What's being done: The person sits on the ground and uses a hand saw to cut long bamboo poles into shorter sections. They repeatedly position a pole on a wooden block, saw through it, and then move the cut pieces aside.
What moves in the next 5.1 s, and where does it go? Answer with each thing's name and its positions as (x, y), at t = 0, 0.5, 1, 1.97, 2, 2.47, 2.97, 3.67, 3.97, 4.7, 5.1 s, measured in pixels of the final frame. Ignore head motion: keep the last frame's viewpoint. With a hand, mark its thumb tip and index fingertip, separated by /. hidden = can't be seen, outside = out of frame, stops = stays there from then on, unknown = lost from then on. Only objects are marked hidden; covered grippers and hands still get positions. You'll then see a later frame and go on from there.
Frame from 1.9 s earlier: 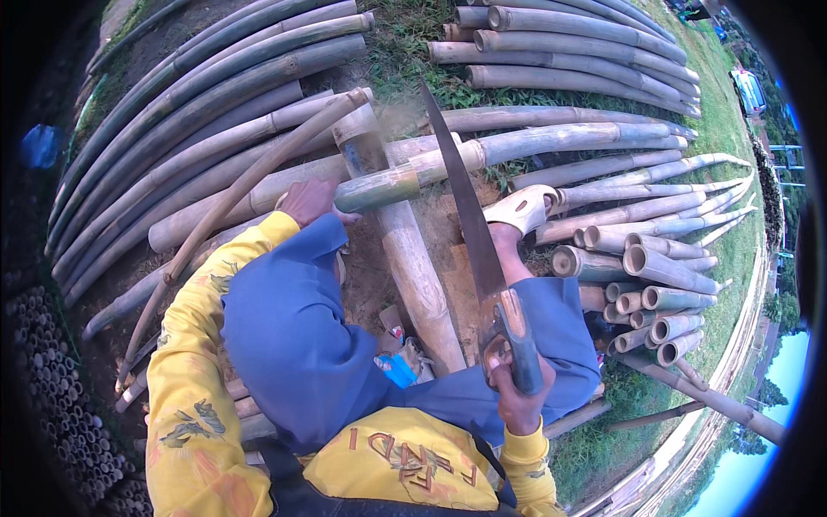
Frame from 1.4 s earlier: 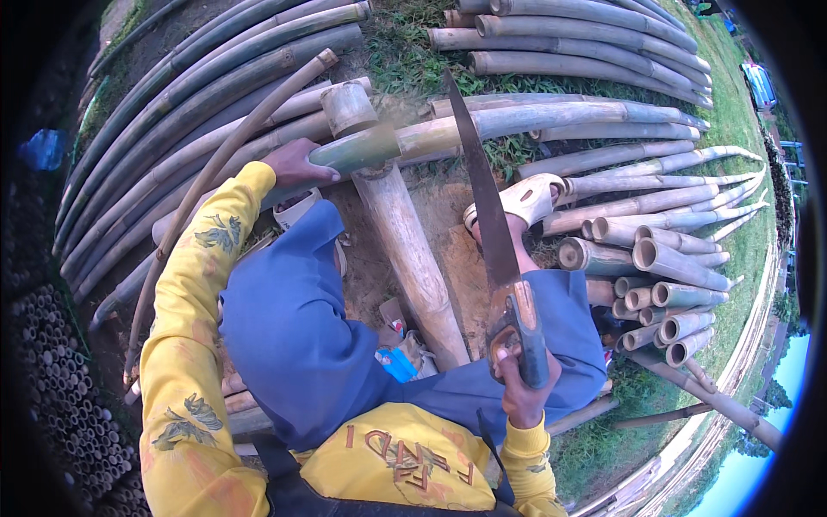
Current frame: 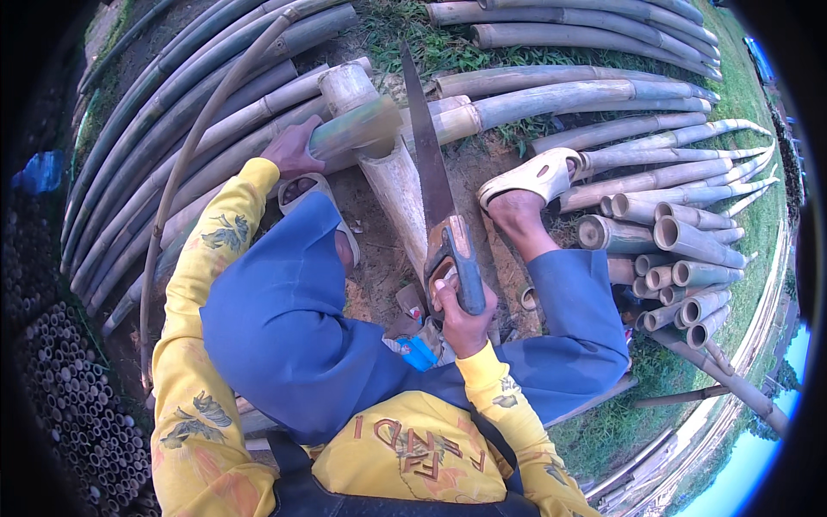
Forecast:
hand saw: (437, 194) (424, 204) (445, 224) (535, 190) (533, 184) (488, 111) (471, 115) stops
green-tinged bamboo pole section: (317, 142) (318, 142) (314, 146) (203, 181) (200, 183) (204, 222) (189, 234) (159, 267) (146, 261) (76, 111) hidden
grey bamboo pole section with tan end: (556, 96) (557, 99) (556, 98) (569, 126) stops
thin brown bamboo strip: (190, 146) (190, 146) (190, 146) (190, 146) (190, 146) (190, 146) (185, 195) (260, 290) stops
left hand: (320, 163)/(319, 129) (319, 163)/(315, 127) (321, 162)/(317, 126) (297, 141)/(288, 105) (300, 146)/(292, 109) (334, 170)/(318, 138) (213, 179)/(200, 170) (188, 244)/(209, 240) (192, 221)/(203, 225) (151, 102)/(144, 111) (197, 173)/(201, 168)
right hand: (436, 281)/(442, 289) (423, 276)/(428, 286) (468, 294)/(477, 305) (506, 287)/(519, 289) (499, 269)/(515, 268) (463, 189)/(471, 165) (394, 114)/(419, 82) (385, 146)/(363, 108) (372, 138)/(372, 105) outside (437, 5)/outside

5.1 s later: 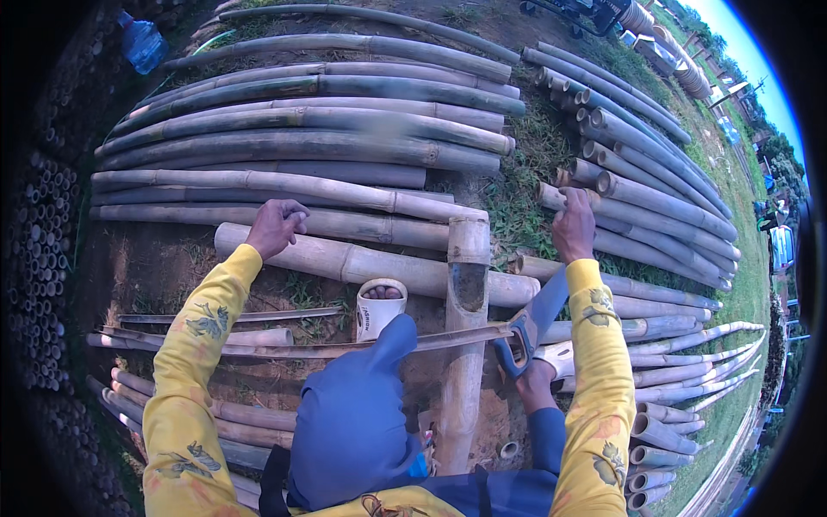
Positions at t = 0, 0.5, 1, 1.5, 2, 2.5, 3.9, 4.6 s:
hand saw: (539, 314) (539, 314) (539, 314) (554, 307) (668, 443) (688, 486) (694, 477) hidden
grey bamboo pole section with tan end: (650, 328) (650, 328) (650, 328) (650, 328) (650, 328) (650, 328) (649, 326) (600, 361)
thin brown bamboo strip: (310, 352) (310, 352) (449, 335) (442, 308) stops
left hand: (299, 213)/(302, 209) (357, 214)/(370, 206) (419, 333)/(411, 321) (402, 343)/(400, 327) (385, 287)/(383, 268) (505, 286)/(505, 272) (525, 292)/(525, 260) (316, 268)/(335, 230)
right hand: (563, 208)/(559, 188) (614, 321)/(613, 309) (537, 355)/(546, 347) (490, 353)/(505, 341) (584, 449)/(603, 445) (625, 480)/(631, 484) (643, 473)/(657, 471) (650, 439)/(663, 438)

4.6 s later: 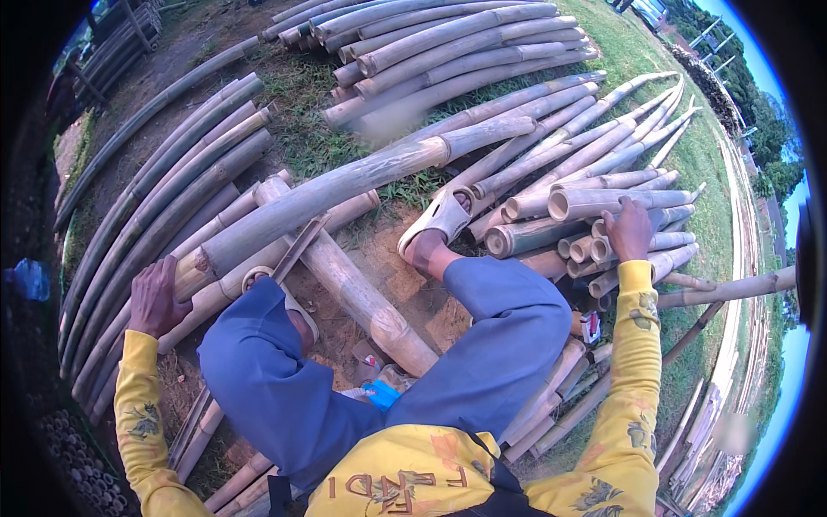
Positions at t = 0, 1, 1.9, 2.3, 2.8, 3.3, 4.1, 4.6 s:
grey bamboo pole section with tan end: (355, 178) (141, 490) outside outside hidden hidden hidden hidden
thin brown bamboo strip: (292, 255) (292, 255) (292, 255) (292, 255) (292, 255) (241, 334) (229, 344) (213, 329)
left hand: (184, 296)/(172, 264) (309, 488)/(278, 487) (333, 503)/(343, 509) (331, 476)/(337, 476) (263, 411)/(239, 403) (261, 384)/(229, 374) (259, 384)/(239, 378) (253, 396)/(244, 390)
right hand: (596, 209)/(612, 198) (81, 326)/(91, 309) (144, 366)/(134, 322) (101, 345)/(100, 302) (317, 206)/(320, 185) (320, 267)/(294, 230) (309, 273)/(306, 247) (288, 280)/(291, 257)

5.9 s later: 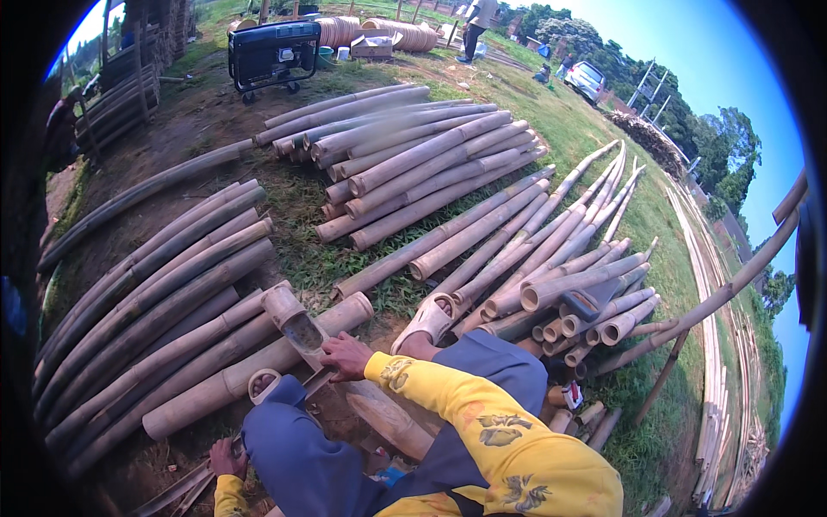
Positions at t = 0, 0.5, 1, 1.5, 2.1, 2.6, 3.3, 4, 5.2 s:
left hand: (246, 454)/(232, 443) (248, 447)/(232, 431) (252, 413)/(278, 391) (318, 414)/(303, 373) (296, 405)/(281, 372) (294, 406)/(278, 373) (305, 398)/(290, 370) (348, 314)/(344, 291) (430, 314)/(412, 305)
right hand: (334, 382)/(327, 365) (375, 367)/(362, 339) (507, 385)/(519, 363) (511, 388)/(524, 368) (515, 383)/(525, 367) (518, 384)/(529, 368) (528, 386)/(539, 370) (515, 406)/(524, 382) (529, 400)/(531, 379)

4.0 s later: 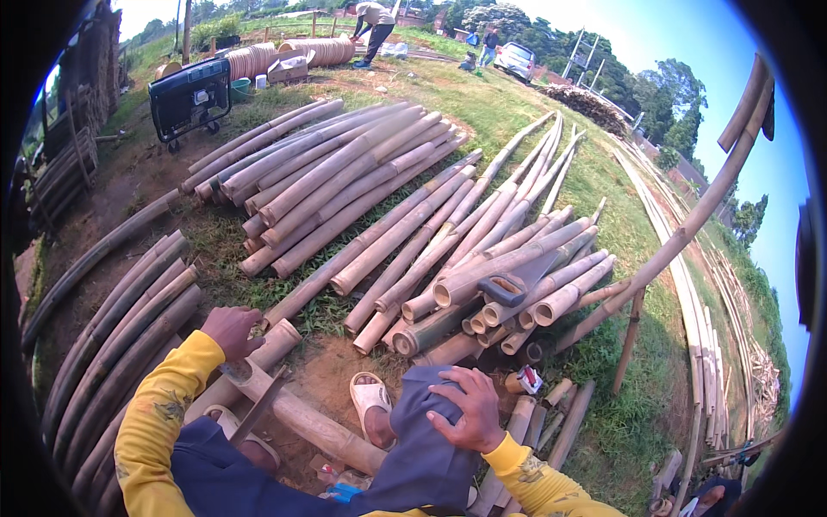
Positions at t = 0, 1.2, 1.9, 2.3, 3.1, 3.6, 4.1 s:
long bamboo pole with pale end: (446, 233) (446, 233) (409, 210) (401, 205) (412, 207) (399, 190) (350, 164)
left hand: (261, 344)/(256, 323) (366, 328)/(348, 322) (366, 351)/(356, 350) (375, 345)/(354, 332) (379, 365)/(361, 348) (382, 352)/(367, 342) (348, 304)/(336, 300)
right hand: (432, 413)/(436, 388) (443, 406)/(440, 384) (435, 412)/(432, 393) (434, 413)/(430, 392) (432, 408)/(435, 388) (427, 407)/(428, 386) (421, 408)/(418, 384)

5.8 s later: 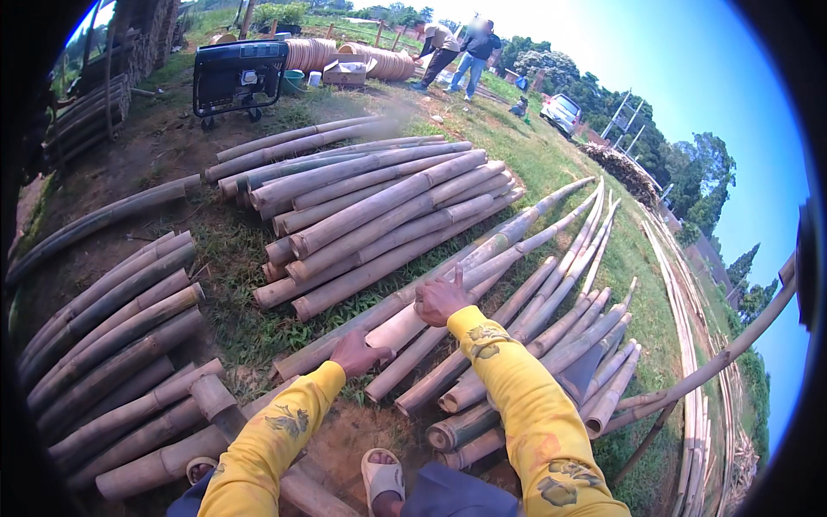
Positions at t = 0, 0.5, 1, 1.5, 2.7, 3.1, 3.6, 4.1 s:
long bamboo pole with pale end: (478, 258) (449, 256) (462, 269) (394, 322) (322, 360) (338, 374) (371, 350) (280, 377)
slender pale bamboo pole: (504, 261) (517, 285) (494, 297) stops
left hand: (391, 353)/(374, 345) (382, 305)/(367, 310) (375, 326)/(362, 335) (139, 450)/(156, 449) (118, 430)/(121, 434) (308, 375)/(288, 345) (346, 379)/(334, 356) (235, 425)/(219, 388)
right hand: (419, 303)/(421, 296) (425, 367)/(422, 350) (445, 358)/(447, 338) (466, 418)/(472, 392) (482, 467)/(485, 451) (489, 487)/(496, 472) (479, 493)/(488, 474) (441, 476)/(446, 459)

